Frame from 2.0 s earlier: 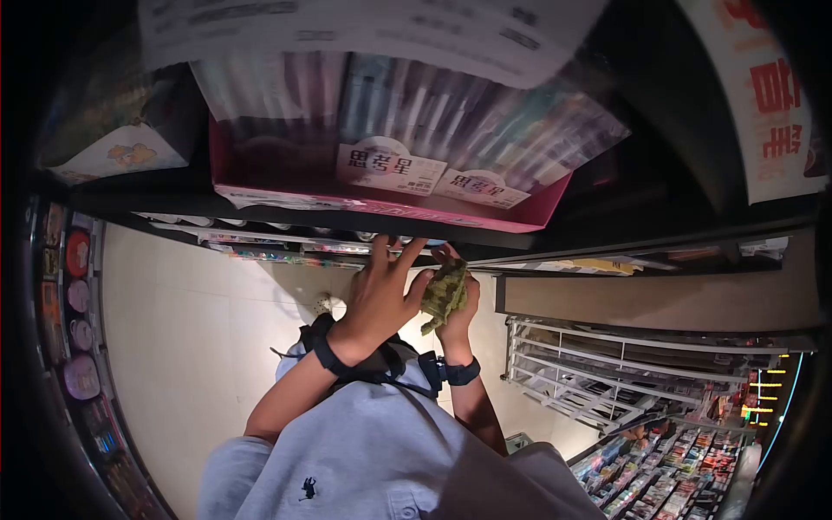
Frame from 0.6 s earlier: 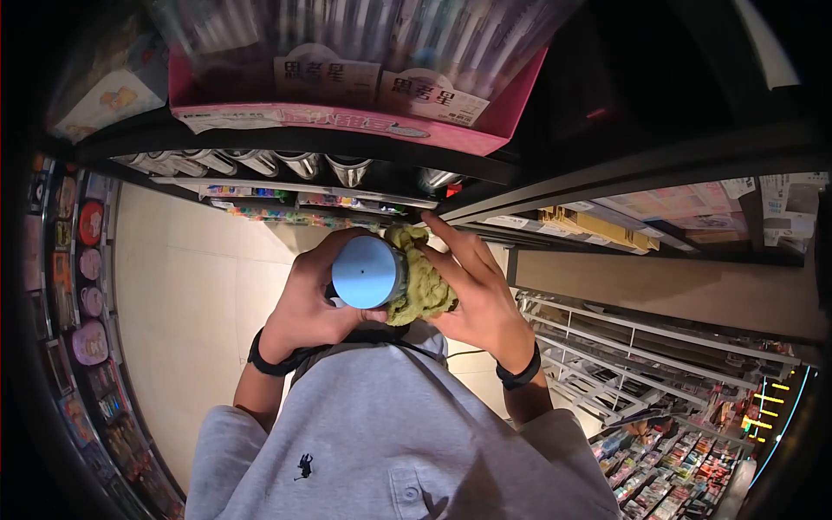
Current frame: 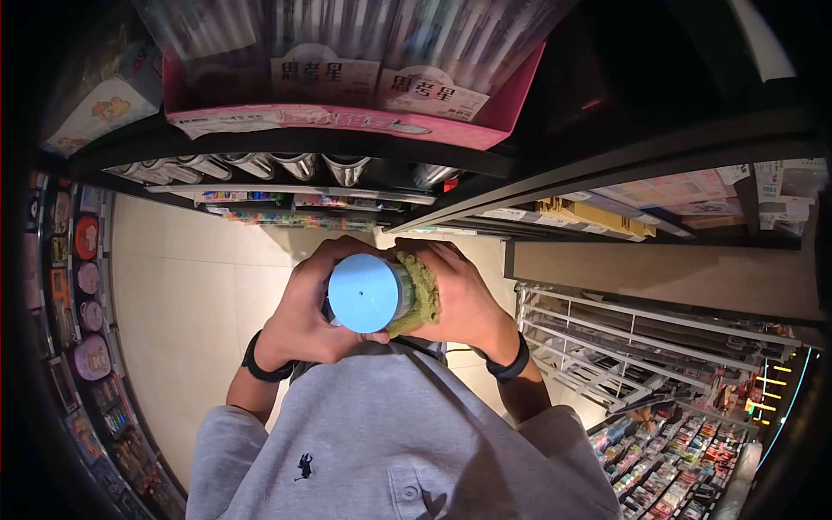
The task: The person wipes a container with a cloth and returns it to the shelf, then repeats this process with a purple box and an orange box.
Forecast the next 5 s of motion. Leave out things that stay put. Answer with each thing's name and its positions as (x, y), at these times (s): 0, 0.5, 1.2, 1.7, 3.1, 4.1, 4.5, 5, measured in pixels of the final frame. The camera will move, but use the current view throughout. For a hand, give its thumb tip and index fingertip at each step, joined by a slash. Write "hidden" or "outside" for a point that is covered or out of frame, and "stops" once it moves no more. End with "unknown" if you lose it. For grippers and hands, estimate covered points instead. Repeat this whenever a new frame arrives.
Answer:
green cloth: (417, 294) (411, 294) (436, 320) (464, 319) (416, 299) (412, 272) (415, 244) (411, 237)
clear pen container with blue lid: (367, 294) (362, 292) (345, 298) (354, 294) (366, 308) (396, 229) (411, 188) (398, 180)
left hand: (388, 331)/(373, 255) (379, 330)/(369, 259) (319, 366)/(316, 241) (294, 338)/(297, 237) (356, 327)/(372, 265) (386, 242)/(386, 198) (404, 213)/(384, 168) (401, 204)/(381, 162)
right hand: (393, 320)/(400, 253) (376, 325)/(386, 255) (423, 358)/(401, 282) (441, 347)/(426, 274) (381, 328)/(389, 257) (409, 282)/(411, 263) (410, 247)/(411, 206) (411, 233)/(410, 190)

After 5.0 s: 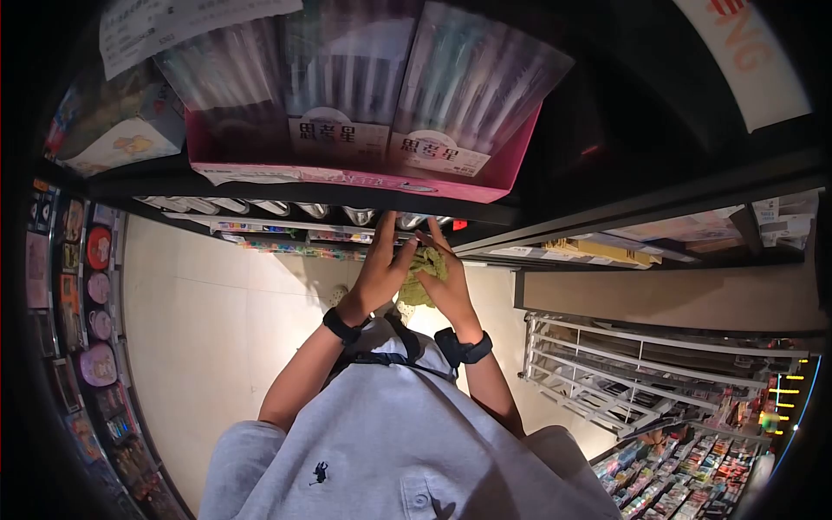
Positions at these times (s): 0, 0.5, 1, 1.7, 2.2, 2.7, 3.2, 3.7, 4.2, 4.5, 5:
green cloth: (421, 276) (418, 279) (455, 294) (554, 317) (650, 304) (658, 280) (657, 279) (685, 294) (704, 272) (707, 296) (709, 333)
purple painting kit box: hidden hidden (705, 234) (705, 234) (705, 234) (705, 234) (705, 234) (705, 234) (708, 235) (696, 270) (699, 317)
left hand: (412, 244)/(393, 204) (412, 244)/(390, 200) (407, 266)/(408, 257) (542, 290)/(540, 259) (598, 274)/(609, 237) (615, 263)/(637, 218) (618, 266)/(630, 243) (673, 299)/(689, 268) (695, 268)/(698, 235) (692, 281)/(685, 258) (676, 338)/(678, 329)
right hand: (421, 272)/(420, 230) (415, 277)/(417, 240) (456, 291)/(460, 266) (556, 313)/(559, 292) (662, 308)/(644, 279) (658, 280)/(662, 258) (657, 280)/(660, 259) (688, 291)/(685, 278) (708, 276)/(702, 255) (698, 285)/(692, 269) (719, 331)/(719, 316)

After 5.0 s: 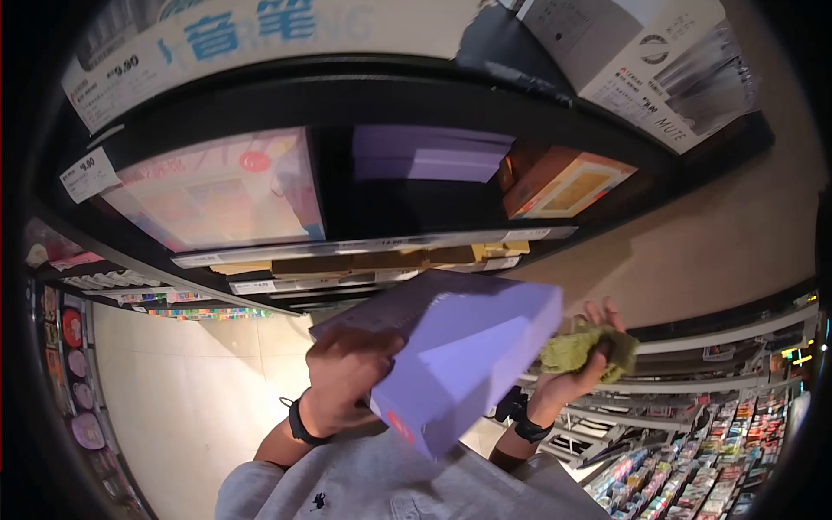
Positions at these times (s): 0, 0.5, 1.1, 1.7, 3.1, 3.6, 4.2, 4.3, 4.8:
green cloth: (582, 352) (445, 356) (470, 346) (439, 390) (429, 413) (481, 358) (376, 431) (385, 429) (465, 422)
purple painting kit box: (442, 348) (336, 369) (352, 351) (376, 363) (400, 349) (386, 347) (336, 348) (344, 348) (415, 332)
left hand: (403, 388)/(384, 374) (330, 407)/(311, 376) (347, 376)/(345, 352) (371, 386)/(370, 358) (394, 387)/(385, 356) (381, 384)/(365, 360) (339, 380)/(334, 363) (347, 380)/(343, 362) (406, 374)/(409, 357)
right hand: (601, 348)/(610, 313) (427, 370)/(458, 305) (483, 372)/(489, 333) (419, 433)/(418, 380) (422, 417)/(419, 366) (478, 350)/(475, 317) (371, 445)/(366, 405) (381, 444)/(376, 403) (464, 443)/(461, 407)

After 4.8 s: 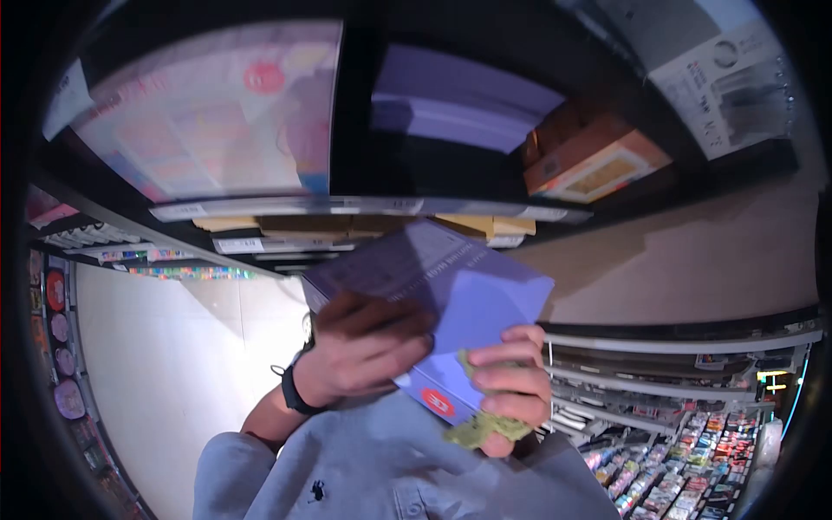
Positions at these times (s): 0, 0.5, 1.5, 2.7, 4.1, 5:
green cloth: (486, 419) (505, 351) (525, 245) (481, 239) (600, 225) (623, 315)
purple painting kit box: (442, 312) (491, 331) (524, 123) (491, 132) stops
orange and white box: (598, 164) (598, 164) (598, 164) (598, 164) (612, 170) (556, 295)
left hand: (415, 358)/(423, 339) (443, 369)/(453, 370) (455, 216)/(377, 119) (428, 209)/(387, 149) (582, 222)/(583, 159) (528, 325)/(520, 291)
right hand: (482, 441)/(483, 402) (569, 325)/(581, 306) (540, 224)/(572, 178) (484, 224)/(496, 195) (604, 218)/(623, 192) (620, 328)/(639, 290)

